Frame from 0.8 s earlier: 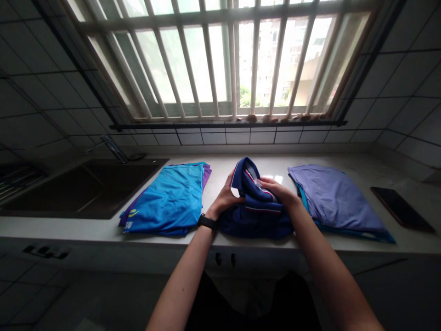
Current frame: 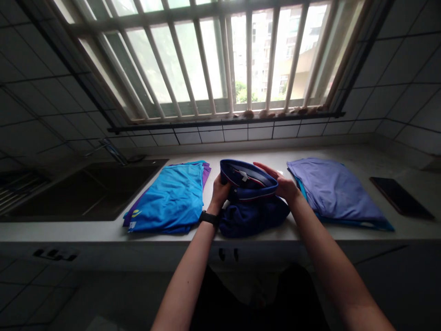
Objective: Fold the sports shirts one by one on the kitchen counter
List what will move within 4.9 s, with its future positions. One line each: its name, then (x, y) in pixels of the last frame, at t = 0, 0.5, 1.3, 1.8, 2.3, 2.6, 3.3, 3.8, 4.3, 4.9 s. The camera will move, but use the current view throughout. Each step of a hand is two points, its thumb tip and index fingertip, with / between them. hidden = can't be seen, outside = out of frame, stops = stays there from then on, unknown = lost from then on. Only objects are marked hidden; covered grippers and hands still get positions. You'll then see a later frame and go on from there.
navy blue polo shirt: (251, 200) (244, 197) (247, 193) (255, 150) (253, 164) (250, 183) (249, 191) (245, 201) stops
left hand: (235, 178)/(231, 175) (224, 174)/(224, 175) (226, 167)/(223, 171) (206, 111)/(201, 122) (149, 59)/(157, 65) (189, 130)/(192, 133) (214, 147)/(213, 143) (227, 184)/(228, 181) (226, 204)/(227, 197) (224, 200)/(224, 197)
right hand: (269, 180)/(254, 167) (253, 176)/(252, 175) (262, 167)/(258, 162) (295, 50)/(294, 50) (293, 102)/(294, 98) (276, 122)/(272, 123) (268, 144)/(270, 143) (270, 183)/(270, 181) (272, 203)/(267, 192) (274, 204)/(268, 193)

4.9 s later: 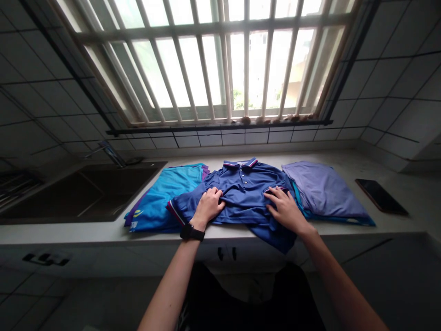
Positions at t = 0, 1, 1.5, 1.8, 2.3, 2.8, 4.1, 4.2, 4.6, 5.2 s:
navy blue polo shirt: (241, 200) (242, 198) (243, 197) (245, 195) (245, 198) (245, 207) (251, 208) (251, 208) (245, 216) (249, 210)
left hand: (222, 200)/(223, 198) (222, 200)/(223, 196) (221, 199)/(224, 196) (227, 200)/(224, 201) (217, 211)/(224, 209) (218, 233)/(227, 223) (221, 229)/(232, 228) (216, 232)/(227, 230) (216, 269)/(228, 262) (219, 255)/(225, 237)
right hand: (270, 203)/(264, 193) (263, 231)/(260, 228) (280, 229)/(276, 229) (292, 215)/(292, 217) (289, 218)/(288, 224) (288, 232)/(281, 217) (224, 205)/(225, 190) (216, 198)/(217, 188) (226, 183)/(224, 183) (226, 179)/(227, 177)

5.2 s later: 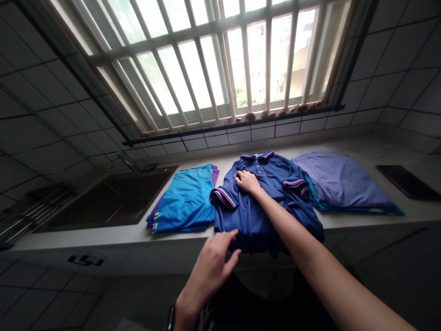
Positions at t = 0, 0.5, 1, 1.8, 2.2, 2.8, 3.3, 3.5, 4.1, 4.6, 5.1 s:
left hand: (236, 252)/(240, 234) (203, 181)/(205, 175) (197, 185)/(195, 179) (197, 180)/(191, 178) (186, 184)/(175, 184) (188, 184)/(176, 183) (180, 187)/(168, 186) stops
right hand: (236, 177)/(236, 175) (233, 179)/(234, 177) (252, 167)/(249, 168) (281, 195)/(273, 177) (286, 171)/(284, 170) (296, 161)/(291, 166) (284, 167)/(287, 173) (286, 180)/(288, 177) (287, 176)/(283, 163) (292, 174)/(294, 167) (326, 152)/(335, 152)

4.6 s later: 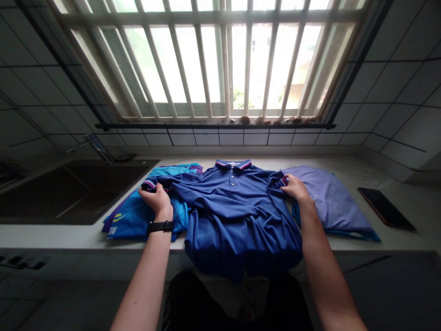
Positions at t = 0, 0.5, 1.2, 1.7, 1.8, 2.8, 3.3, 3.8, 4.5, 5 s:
left hand: (158, 185)/(144, 182) (157, 185)/(144, 182) (158, 185)/(143, 182) (158, 185)/(144, 181) (158, 185)/(144, 182) (183, 171)/(179, 166) (158, 183)/(150, 184) (163, 178)/(158, 172) (176, 181)/(172, 180) (182, 163)/(180, 166)
right hand: (279, 186)/(281, 179) (314, 168)/(323, 169) (283, 176)/(275, 176) (268, 180)/(265, 179) (264, 181)/(261, 181) (255, 193)/(252, 186) stops

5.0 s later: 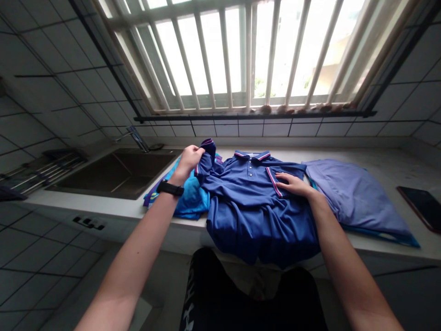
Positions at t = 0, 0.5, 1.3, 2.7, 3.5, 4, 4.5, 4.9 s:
left hand: (204, 151)/(203, 154) (238, 188)/(236, 176) (243, 184)/(240, 175) (241, 171)/(242, 163) (219, 236)/(214, 241) (199, 217)/(191, 227) (198, 227)/(193, 232) (189, 223)/(186, 225)
right hand: (274, 185)/(271, 179) (273, 183)/(270, 174) (267, 183)/(263, 172) (274, 166)/(276, 160) (319, 253)/(313, 268) (322, 247)/(314, 251) (325, 251)/(325, 250) (328, 271)/(332, 271)

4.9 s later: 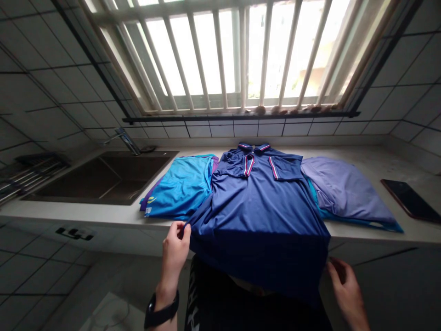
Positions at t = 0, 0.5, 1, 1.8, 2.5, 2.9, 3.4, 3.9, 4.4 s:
navy blue polo shirt: (259, 211) (259, 204) (259, 204) (255, 203) (255, 202) (255, 207) (256, 212) (257, 197) (260, 218)
left hand: (190, 224)/(187, 227) (191, 232)/(187, 240) (218, 171)/(218, 171) (231, 160)/(228, 161) (230, 158)/(221, 162) (226, 169)/(227, 159) (235, 174)/(235, 172) (232, 149)/(235, 144) (208, 219)/(222, 215)
right hand: (326, 261)/(329, 260) (331, 240)/(339, 243) (290, 172)/(292, 163) (283, 164)/(282, 159) (280, 156)/(285, 154) (284, 162)/(278, 153) (281, 177)/(282, 175) (276, 148)/(270, 144) (325, 232)/(305, 221)

